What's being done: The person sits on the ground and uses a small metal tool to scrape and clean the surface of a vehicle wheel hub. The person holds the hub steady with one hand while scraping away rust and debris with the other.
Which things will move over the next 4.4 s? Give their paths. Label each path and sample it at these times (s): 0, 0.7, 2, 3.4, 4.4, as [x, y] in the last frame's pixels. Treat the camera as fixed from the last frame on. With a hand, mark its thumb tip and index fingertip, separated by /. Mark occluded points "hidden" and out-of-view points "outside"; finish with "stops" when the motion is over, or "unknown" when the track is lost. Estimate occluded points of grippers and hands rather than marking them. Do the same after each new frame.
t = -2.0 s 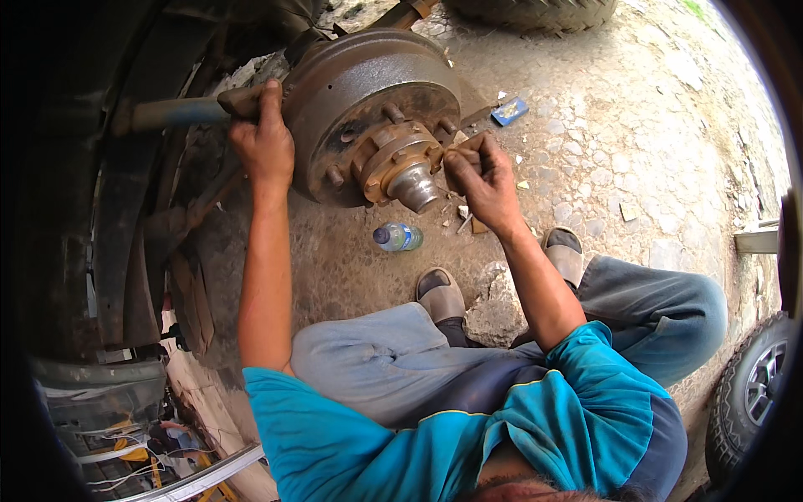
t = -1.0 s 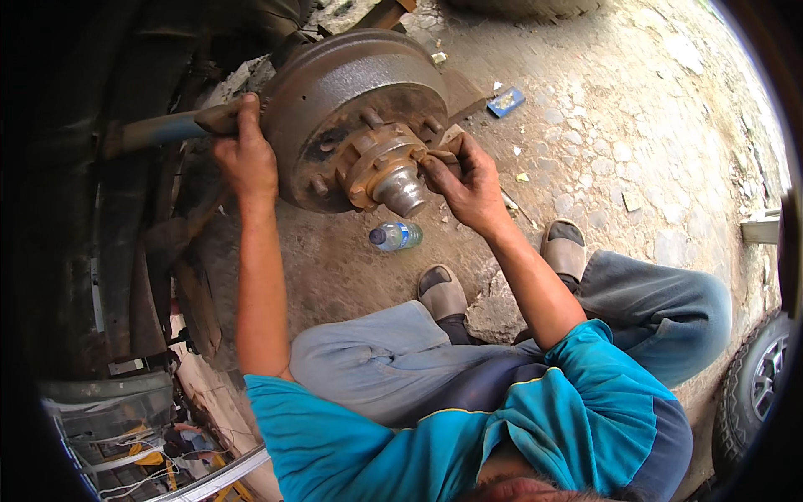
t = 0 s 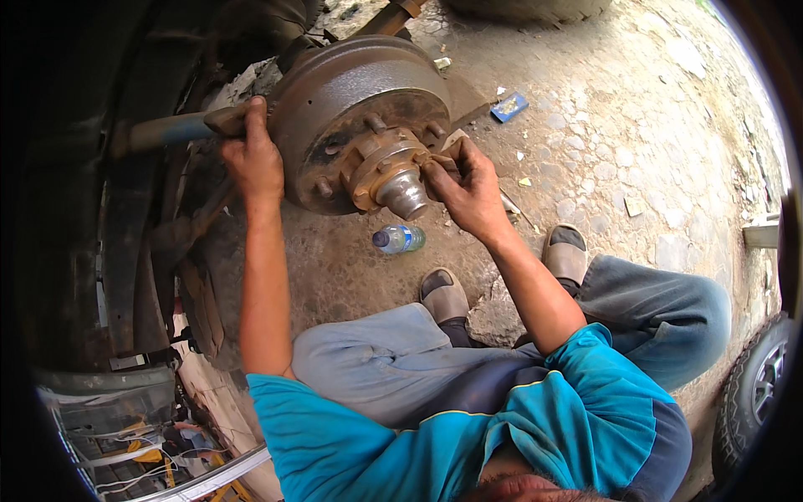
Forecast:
dark brown folded abrasive sheet: [227, 120] [232, 122] [232, 120] [247, 111] [238, 111]
left hand: [256, 100]/[262, 101] [258, 99]/[268, 102] [259, 99]/[265, 100] [270, 93]/[275, 107] [264, 93]/[270, 103]

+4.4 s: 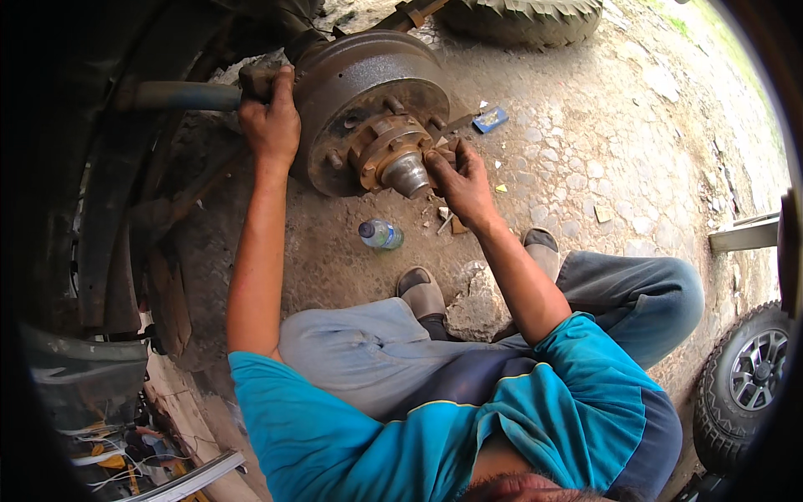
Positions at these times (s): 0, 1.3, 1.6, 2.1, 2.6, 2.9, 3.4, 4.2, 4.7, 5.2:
small rusty orange scraper piece: [443, 154] [453, 165] [452, 167] [452, 165] [448, 167] [450, 167] [453, 168] [481, 214] [491, 223] [491, 223]
dark brown folded abrasive sheet: [257, 82] [226, 91] [228, 92] [227, 94] [225, 93] [227, 92] [227, 94] [225, 87] [229, 83] [230, 80]
left hand: [287, 68]/[289, 80] [258, 78]/[262, 82] [259, 77]/[262, 80] [258, 78]/[263, 82] [258, 78]/[260, 81] [259, 79]/[262, 81] [259, 79]/[260, 81] [261, 73]/[261, 75] stops
right hand: [431, 154]/[433, 152] [407, 177]/[412, 180] [405, 177]/[411, 182] [408, 175]/[410, 181] [405, 178]/[408, 184] [407, 177]/[410, 182] [410, 177]/[413, 181] [479, 223]/[481, 218] [448, 244]/[449, 244] [441, 232]/[442, 227]

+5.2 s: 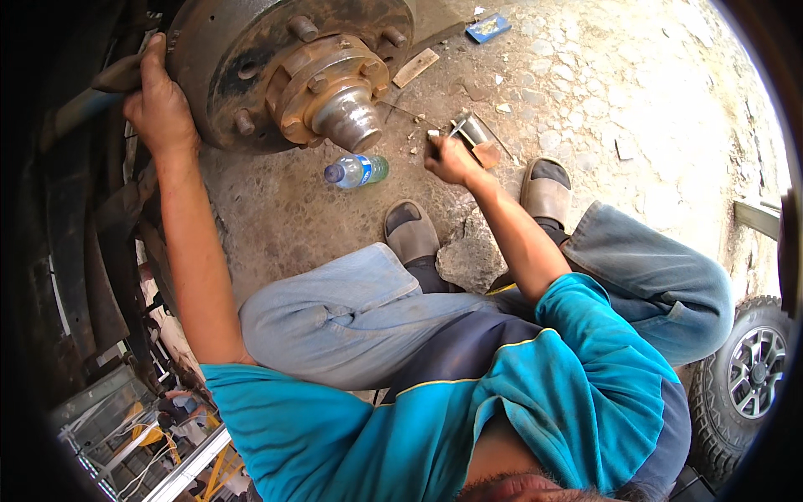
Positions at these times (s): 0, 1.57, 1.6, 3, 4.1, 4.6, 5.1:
thin dark scraper piece: [433, 146] [380, 105] [381, 106] [376, 105] [372, 105] [375, 103] [373, 109]
right hand: [428, 160]/[429, 153] [378, 116]/[384, 112] [378, 117]/[384, 112] [373, 118]/[379, 115] stops

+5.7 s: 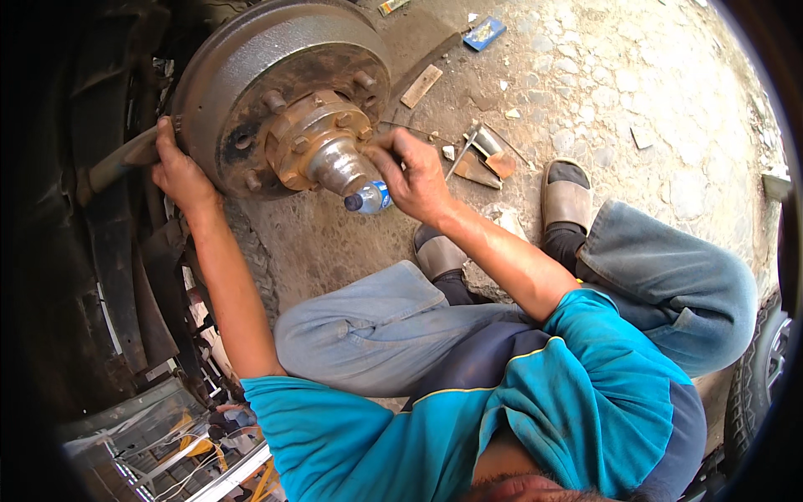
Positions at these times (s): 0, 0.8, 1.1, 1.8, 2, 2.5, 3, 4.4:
thin dark scraper piece: [370, 144] [377, 124] [371, 141] [364, 155] [362, 155] [365, 154] [385, 144] hidden
right hand: [370, 154]/[375, 150] [381, 133]/[385, 129] [375, 146]/[379, 140] [366, 163]/[372, 158] [365, 165]/[371, 159] [362, 164]/[369, 160] [372, 158]/[377, 155] [390, 145]/[391, 142]

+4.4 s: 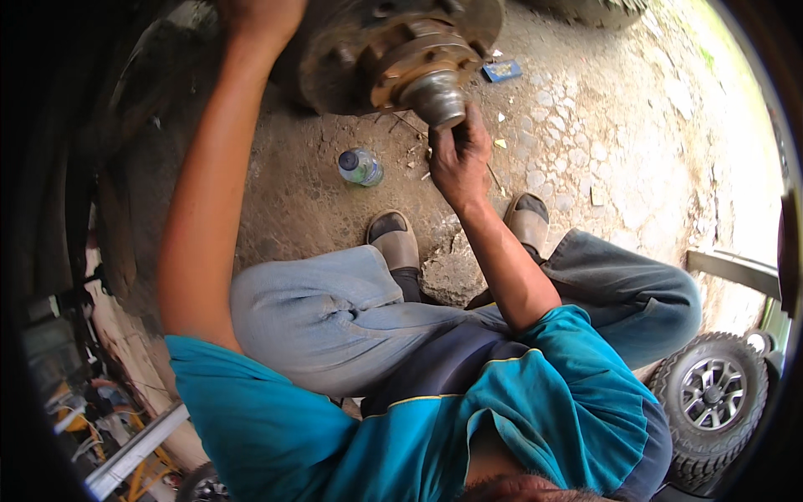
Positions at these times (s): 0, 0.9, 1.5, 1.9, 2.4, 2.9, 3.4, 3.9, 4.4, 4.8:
small rusty orange scraper piece: [480, 180] [480, 180] [480, 180] [480, 180] [483, 170] [485, 160] [492, 115] [498, 94] [508, 94] [509, 85]
thin dark scraper piece: hidden [434, 111] [432, 111] [437, 129] [464, 153] hidden hidden hidden hidden hidden
right hand: [437, 115]/[438, 114] [423, 117]/[429, 115] [423, 114]/[430, 114] [432, 133]/[436, 132] [458, 167]/[459, 165] [473, 168]/[481, 163] [487, 116]/[482, 114] [491, 103]/[486, 94] [490, 99]/[485, 97] [490, 87]/[484, 91]

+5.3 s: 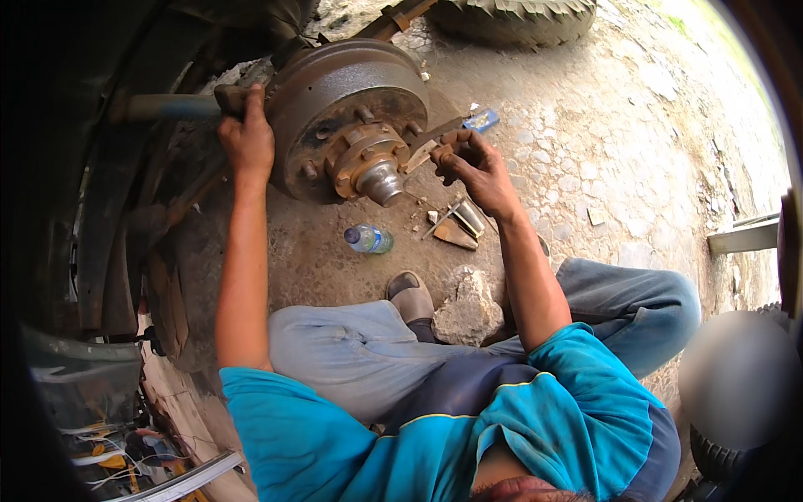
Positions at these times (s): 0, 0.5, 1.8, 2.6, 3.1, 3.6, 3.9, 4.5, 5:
small rusty orange scraper piece: [442, 154] [430, 167] [409, 178] stops
dark brown folded abrasive sheet: [232, 99] [224, 97] [202, 98] stops
left hand: [255, 84]/[261, 91] [250, 83]/[254, 89] [234, 86]/[241, 90] stops
right hand: [444, 154]/[439, 144] [424, 172]/[424, 166] [390, 192]/[400, 189] [394, 193]/[403, 179] [392, 196]/[399, 180] [391, 196]/[397, 180] [391, 194]/[398, 178] [388, 190]/[388, 187] [392, 183]/[384, 189]

